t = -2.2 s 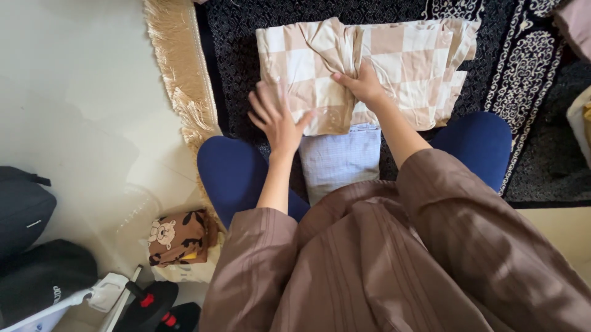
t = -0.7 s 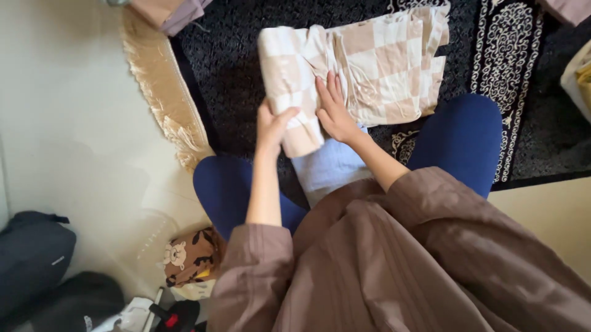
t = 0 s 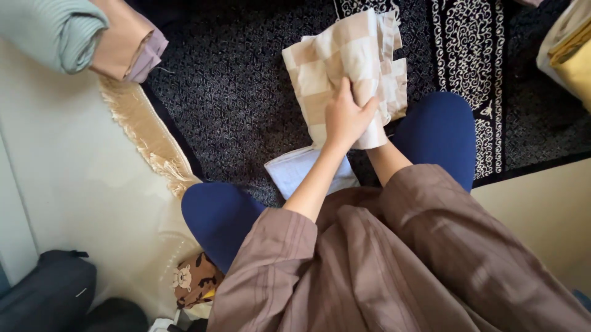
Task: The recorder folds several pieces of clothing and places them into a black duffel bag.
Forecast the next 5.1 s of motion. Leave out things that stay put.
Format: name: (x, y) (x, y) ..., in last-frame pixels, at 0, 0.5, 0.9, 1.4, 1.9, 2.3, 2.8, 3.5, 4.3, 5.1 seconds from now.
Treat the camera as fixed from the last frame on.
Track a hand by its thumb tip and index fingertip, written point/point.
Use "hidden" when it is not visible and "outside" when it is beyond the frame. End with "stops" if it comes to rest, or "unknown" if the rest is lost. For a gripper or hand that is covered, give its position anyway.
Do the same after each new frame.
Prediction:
beige and white checkered garment: (345, 79) (336, 78) (342, 80) (346, 80) (350, 80) (333, 88) (304, 79) (303, 74) (299, 77) (312, 75)
left hand: (377, 96)/(350, 76) (388, 97)/(362, 79) (358, 116)/(343, 92) (358, 119)/(351, 94) (323, 104)/(308, 93) (305, 109)/(290, 84) (279, 107)/(257, 90) (292, 108)/(287, 87) (290, 111)/(284, 89) (306, 144)/(306, 139)
right hand: (361, 86)/(333, 71) (379, 53)/(363, 67) (371, 75)/(386, 70) (354, 80)/(351, 55) (373, 76)/(405, 60) (357, 91)/(361, 75) (330, 82)/(340, 56) (320, 95)/(323, 68) (320, 97)/(326, 66) (368, 106)/(371, 105)

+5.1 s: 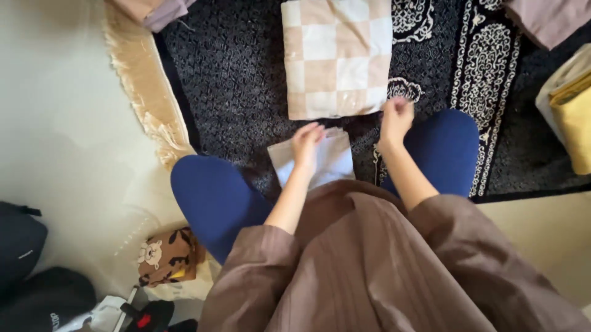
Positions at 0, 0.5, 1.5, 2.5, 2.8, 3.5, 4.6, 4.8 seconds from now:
beige and white checkered garment: (337, 57) (334, 55) (329, 62) (331, 51) (343, 54) (288, 67) (276, 73) (276, 67)
left hand: (317, 128)/(317, 123) (330, 114)/(328, 111) (297, 114)/(294, 124) (330, 86)/(300, 62) (306, 94)/(300, 89) (255, 90)/(248, 74) (336, 88)/(328, 75) (337, 91)/(340, 82)
right hand: (387, 100)/(390, 99) (348, 114)/(346, 118) (347, 119)/(345, 121) (342, 59)/(388, 30) (365, 61)/(391, 53) (305, 115)/(313, 106) (318, 42)/(316, 33) (320, 39)/(320, 32)

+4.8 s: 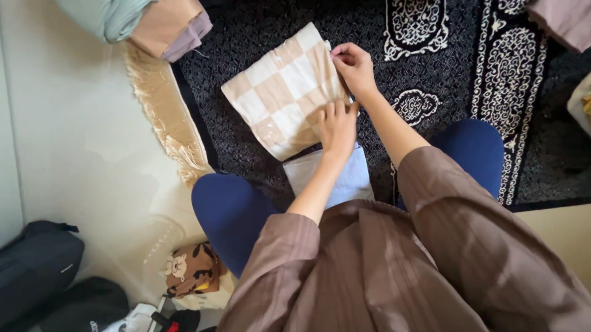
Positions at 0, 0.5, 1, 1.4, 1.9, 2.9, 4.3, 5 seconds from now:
beige and white checkered garment: (288, 90) (286, 93) (284, 98) (284, 104) (279, 102) (289, 112) (289, 112) (281, 100)
left hand: (351, 113)/(354, 104) (356, 119)/(362, 109) (357, 137)/(360, 119) (304, 144)/(289, 129) (288, 117)/(264, 101) (258, 133)/(223, 128) (288, 133)/(273, 113) (290, 126)/(272, 108)
right hand: (332, 60)/(332, 53) (319, 62)/(311, 46) (323, 55)/(321, 62) (319, 72)/(325, 77) (294, 106)/(288, 79) (363, 84)/(363, 59) (365, 93)/(371, 62) (271, 116)/(260, 90)

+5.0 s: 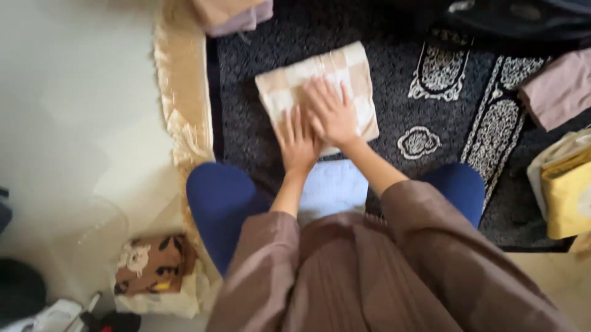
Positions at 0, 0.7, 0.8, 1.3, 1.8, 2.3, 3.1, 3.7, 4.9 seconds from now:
beige and white checkered garment: (319, 100) (320, 95) (320, 88) (341, 130) (341, 130) (341, 130) (329, 126) (329, 135) (354, 132)
left hand: (316, 128)/(304, 106) (319, 122)/(307, 100) (311, 131)/(302, 107) (309, 173)/(294, 155) (320, 171)/(304, 154) (312, 173)/(295, 159) (300, 144)/(290, 137) (297, 148)/(286, 137) (331, 156)/(328, 151)
right hand: (310, 113)/(307, 84) (315, 104)/(312, 72) (350, 92)/(353, 65) (385, 184)/(399, 166) (392, 194)/(402, 177) (376, 194)/(383, 179) (370, 139)/(384, 122) (348, 134)/(362, 119) (374, 148)/(379, 135)

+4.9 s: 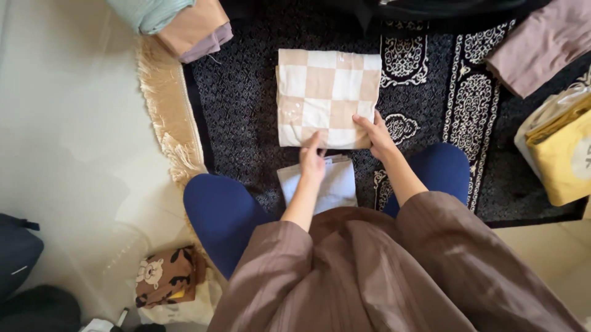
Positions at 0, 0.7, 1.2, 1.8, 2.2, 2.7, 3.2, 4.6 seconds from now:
beige and white checkered garment: (329, 99) (325, 114) (319, 172) (382, 194) (499, 89) outside outside outside
left hand: (318, 134)/(317, 131) (311, 130)/(308, 121) (286, 176)/(282, 147) (338, 173)/(334, 137) (424, 96)/(412, 72) outside outside outside
right hand: (355, 115)/(361, 104) (392, 108)/(347, 109) (371, 138)/(354, 128) (425, 185)/(420, 160) (499, 101)/(494, 77) outside outside (560, 43)/(583, 11)

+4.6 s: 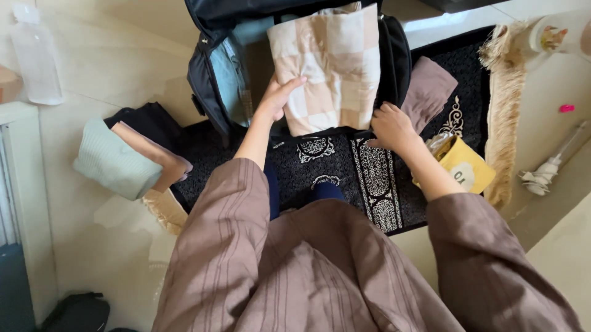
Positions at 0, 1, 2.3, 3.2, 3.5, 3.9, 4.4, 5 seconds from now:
beige and white checkered garment: (326, 70) (330, 67) (330, 74) (323, 81) (326, 82) (324, 85) (330, 78) (332, 74)
left hand: (306, 81)/(294, 64) (317, 69)/(274, 30) (357, 39)/(358, 28) (362, 110)/(366, 73) (368, 130)/(375, 100) (370, 110)/(371, 73) (364, 102)/(373, 58) (367, 82)/(372, 45)
right hand: (367, 148)/(377, 122) (380, 73)/(388, 45) (382, 39)/(393, 12) (373, 116)/(397, 89) (370, 134)/(394, 114) (373, 105)/(404, 75) (380, 33)/outside (383, 29)/(383, 3)

